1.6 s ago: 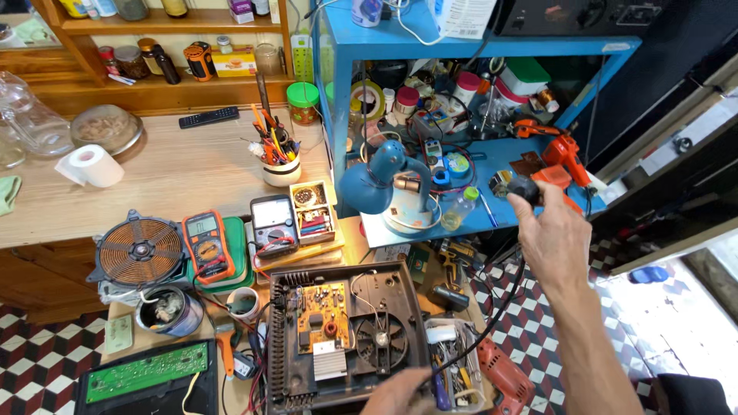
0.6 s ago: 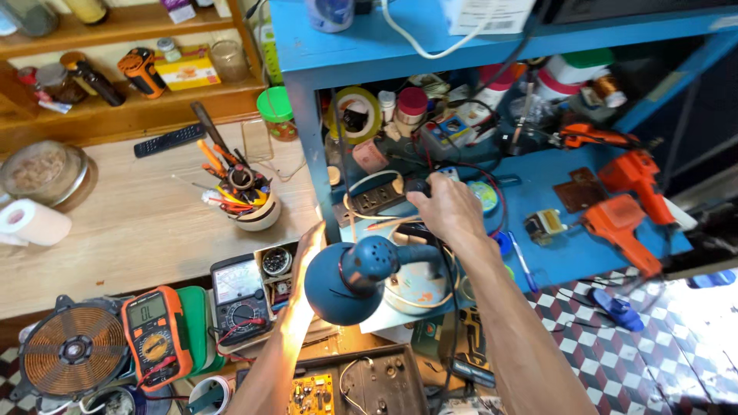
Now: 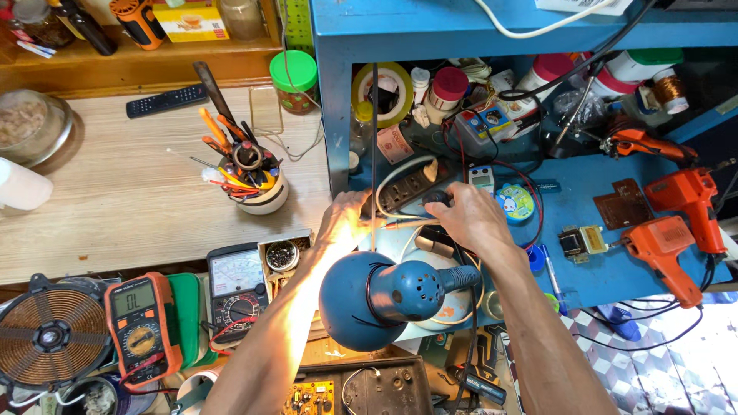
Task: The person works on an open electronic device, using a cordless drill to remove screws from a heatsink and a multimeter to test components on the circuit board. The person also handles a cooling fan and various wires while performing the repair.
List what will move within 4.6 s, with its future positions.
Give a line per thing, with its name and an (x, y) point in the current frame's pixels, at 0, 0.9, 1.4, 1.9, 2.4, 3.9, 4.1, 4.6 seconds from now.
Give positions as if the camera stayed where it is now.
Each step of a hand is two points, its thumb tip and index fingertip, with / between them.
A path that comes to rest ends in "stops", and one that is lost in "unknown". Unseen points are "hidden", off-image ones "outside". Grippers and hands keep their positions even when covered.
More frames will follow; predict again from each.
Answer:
black power cord with plug: (473, 323) (477, 338) (476, 360) (482, 363) (484, 363) (483, 345) (463, 355) (463, 355)
left hand: (380, 222)/(372, 190) (383, 215)/(384, 205) (383, 227)/(375, 197) (393, 228)/(378, 198) (395, 227)/(381, 198) (387, 228)/(377, 196) (359, 234)/(357, 214) (365, 368)/(369, 346)
right hand: (427, 207)/(448, 197) (406, 208)/(426, 198) (401, 208)/(414, 197) (399, 216)/(418, 204) (398, 217)/(411, 203) (405, 203)/(418, 184) (467, 192)/(477, 177) (501, 390)/(511, 369)

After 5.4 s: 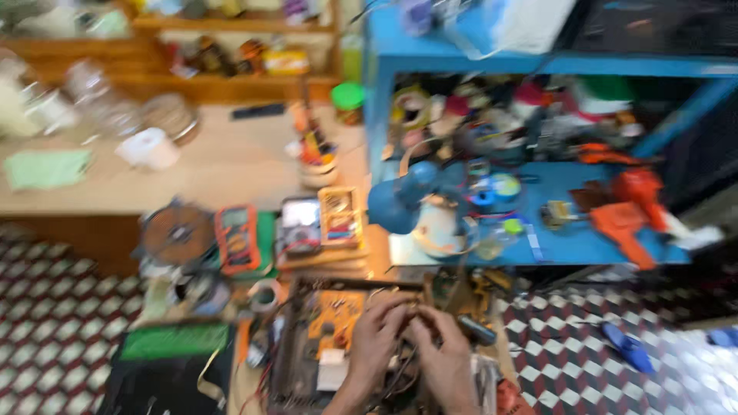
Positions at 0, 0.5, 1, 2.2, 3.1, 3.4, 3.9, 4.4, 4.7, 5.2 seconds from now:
black power cord with plug: (452, 303) (452, 303) (452, 303) (452, 303) (452, 303) (452, 303) (458, 288) (458, 294) (458, 289) (452, 282)
left hand: (400, 310)/(409, 303) (286, 395)/(320, 402) (318, 391)/(348, 414) (289, 340)/(294, 332) (355, 235)/(354, 221) (389, 206)/(382, 188) (403, 188)/(402, 165) (408, 198)/(404, 175) stops
right hand: (418, 326)/(423, 312) (361, 359)/(359, 344) (367, 349)/(367, 347) (383, 346)/(386, 349) (512, 192)/(498, 204) (447, 159)/(452, 159) (409, 182)/(419, 181) (410, 188)/(420, 186) (413, 186)/(416, 184) (410, 183)/(410, 182)

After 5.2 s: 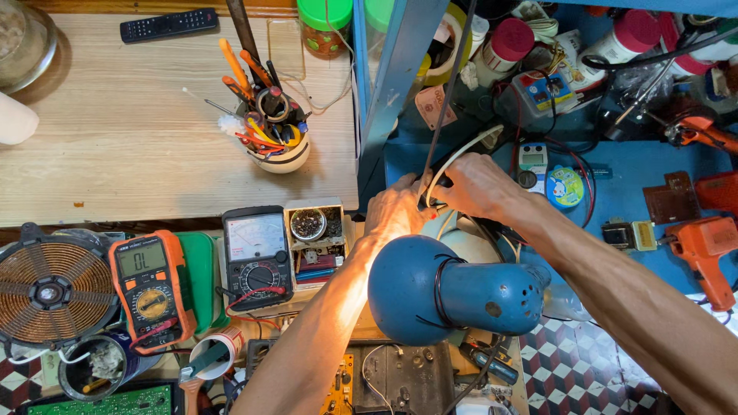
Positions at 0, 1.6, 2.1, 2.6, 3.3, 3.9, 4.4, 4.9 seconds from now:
black power cord with plug: (489, 363) hidden outside outside outside outside stops
left hand: (436, 215)/(429, 173) outside outside outside outside outside outside outside

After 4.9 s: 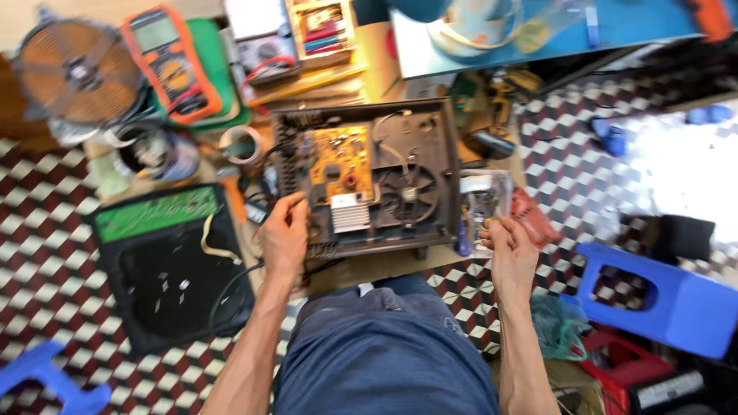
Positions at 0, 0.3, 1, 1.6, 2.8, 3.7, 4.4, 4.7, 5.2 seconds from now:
yellow and black cordless drill: (498, 113) (498, 113) (498, 113) (515, 119) (492, 271) (403, 220) (387, 208) (387, 210) (391, 213)
left hand: (304, 202)/(302, 196) (307, 206)/(313, 217) (327, 230)/(331, 240) (344, 250)/(341, 245) (313, 211)/(313, 206) (298, 197)/(275, 176) (304, 203)/(296, 193) stops
right hand: (497, 227)/(493, 220) (564, 221)/(566, 217) (502, 127)/(510, 128) (497, 125)/(498, 128) (498, 267)/(498, 253) (416, 258)/(410, 236) (400, 244)/(411, 225) (399, 246)/(410, 227) (402, 249)/(413, 231)

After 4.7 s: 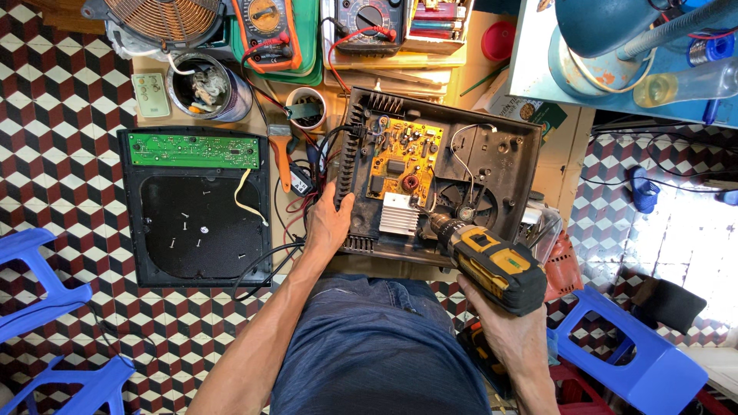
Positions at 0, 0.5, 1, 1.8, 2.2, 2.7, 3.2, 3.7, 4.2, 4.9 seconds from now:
yellow and black cordless drill: (496, 274) (495, 276) (469, 272) (463, 260) (470, 261) (473, 263) (473, 265) (475, 267) (491, 272) (503, 284)
left hand: (350, 195)/(342, 182) (350, 196)/(342, 184) (350, 195)/(342, 180) (348, 191)/(337, 173) (398, 211)/(395, 201) (410, 212)/(407, 199) (410, 211)/(407, 201) (410, 211)/(408, 204) (411, 210)/(407, 205) (371, 201)/(369, 199)
right hand: (461, 283)/(473, 264) (461, 286)/(474, 266) (451, 289)/(473, 240) (434, 273)/(445, 256) (439, 272)/(447, 266) (443, 275)/(450, 263) (441, 276)/(445, 269) (443, 279)/(445, 273) (455, 284)/(465, 266) (469, 291)/(474, 283)

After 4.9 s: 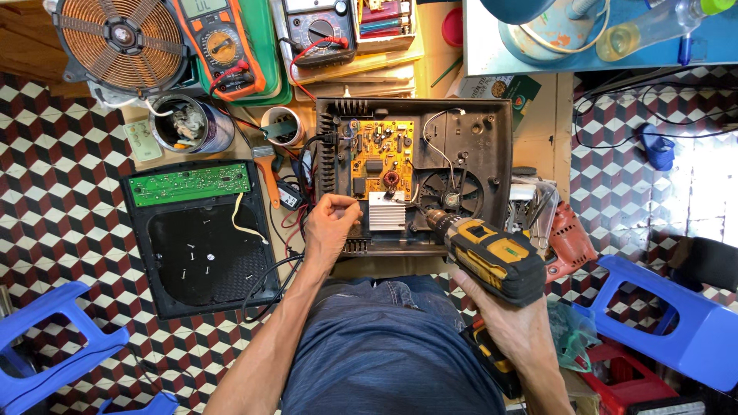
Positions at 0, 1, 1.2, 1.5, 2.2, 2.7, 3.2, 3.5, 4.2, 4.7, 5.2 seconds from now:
yellow and black cordless drill: (491, 265) (491, 258) (495, 260) (514, 279) (610, 326) (678, 298) (602, 127) (562, 126) stops
small black electronic component: (389, 196) (389, 193) (394, 195) (397, 194) (407, 169) (439, 176) (445, 160) (474, 107) (473, 56) (483, 51) (489, 46)
left hand: (358, 204)/(356, 202) (393, 198)/(383, 188) (391, 197)/(387, 192) (390, 193)/(392, 194) (395, 168)/(399, 170) (419, 174)/(422, 174) (430, 168)/(427, 157) (466, 122)/(453, 112) (464, 47)/(471, 50) (473, 55)/(475, 51) (469, 45)/(478, 47)
right hand: (455, 276)/(463, 268) (461, 272)/(471, 262) (461, 273)/(475, 269) (475, 282)/(479, 268) (574, 299)/(579, 287) (663, 257)/(644, 251) (586, 99)/(571, 98) (537, 103)/(529, 105) (489, 52)/(478, 49) (487, 61)/(479, 57) (495, 59)/(493, 50)

